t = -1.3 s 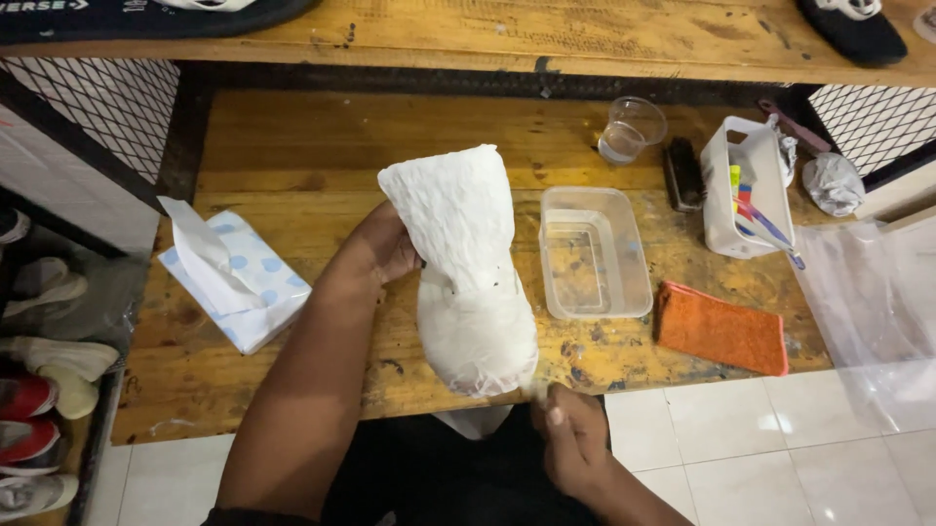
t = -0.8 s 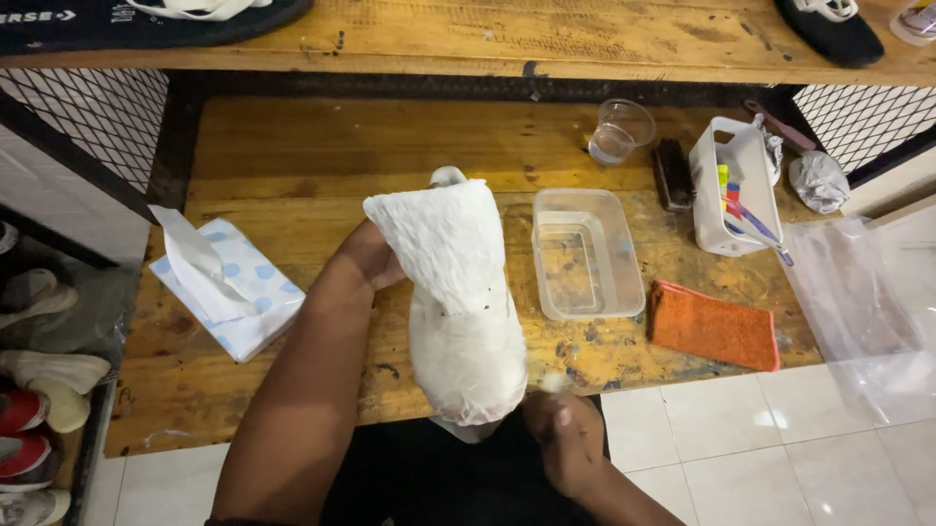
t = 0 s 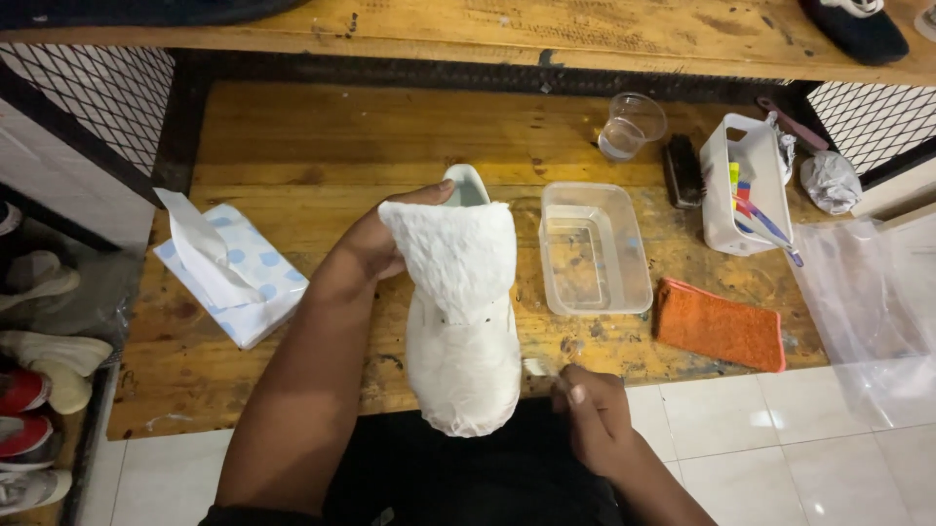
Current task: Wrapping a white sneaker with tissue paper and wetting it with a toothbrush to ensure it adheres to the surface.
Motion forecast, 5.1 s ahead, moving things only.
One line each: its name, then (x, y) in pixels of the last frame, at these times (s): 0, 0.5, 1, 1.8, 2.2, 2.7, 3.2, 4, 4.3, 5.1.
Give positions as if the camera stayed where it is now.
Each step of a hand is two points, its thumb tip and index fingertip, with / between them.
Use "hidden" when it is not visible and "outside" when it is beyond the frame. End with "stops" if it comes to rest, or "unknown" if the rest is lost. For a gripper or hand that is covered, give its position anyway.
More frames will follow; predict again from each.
white sneaker with tissue covering: (464, 310) (466, 311) (474, 305) (475, 296) (476, 295) (474, 289) (471, 276) (469, 275) (468, 275) (471, 253)
clear toothbrush with white bristles: (550, 373) (549, 364) (564, 366) (558, 364) (551, 360) (544, 360) (562, 380) (564, 397) (558, 403) (533, 382)
left hand: (451, 185)/(466, 205) (453, 190)/(451, 211) (453, 190)/(461, 202) (448, 187)/(449, 204) (450, 187)/(447, 206) (447, 183)/(435, 207) (433, 173)/(427, 197) (432, 172)/(435, 194) (431, 173)/(438, 192) (414, 160)/(421, 177)
right hand: (578, 384)/(561, 417) (570, 373)/(582, 405) (603, 373)/(591, 386) (588, 368)/(572, 381) (581, 360)/(573, 378) (575, 365)/(583, 377) (599, 377)/(596, 371) (593, 397)/(608, 365) (585, 400)/(600, 367) (568, 391)/(571, 366)

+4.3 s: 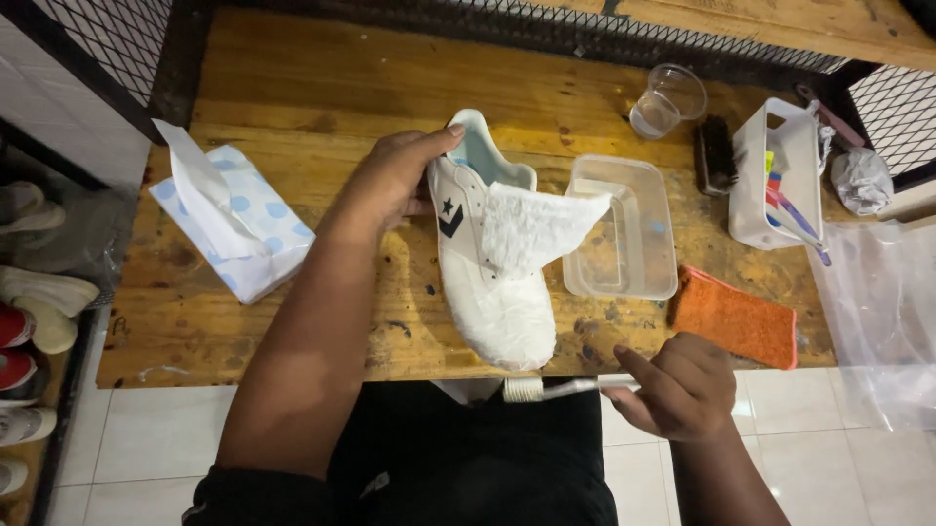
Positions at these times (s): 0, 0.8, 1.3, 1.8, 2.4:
white sneaker with tissue covering: (490, 245) (494, 222) (487, 216) (467, 221) (457, 223)
clear toothbrush with white bristles: (573, 386) (550, 363) (572, 367) (646, 264) (628, 265)
left hand: (462, 131)/(464, 153) (443, 114)/(448, 135) (437, 111)/(442, 133) (441, 120)/(422, 137) (424, 124)/(402, 132)
right hand: (603, 385)/(621, 353) (586, 375)/(592, 349) (616, 378)/(611, 357) (676, 297)/(684, 294) (663, 292)/(664, 284)

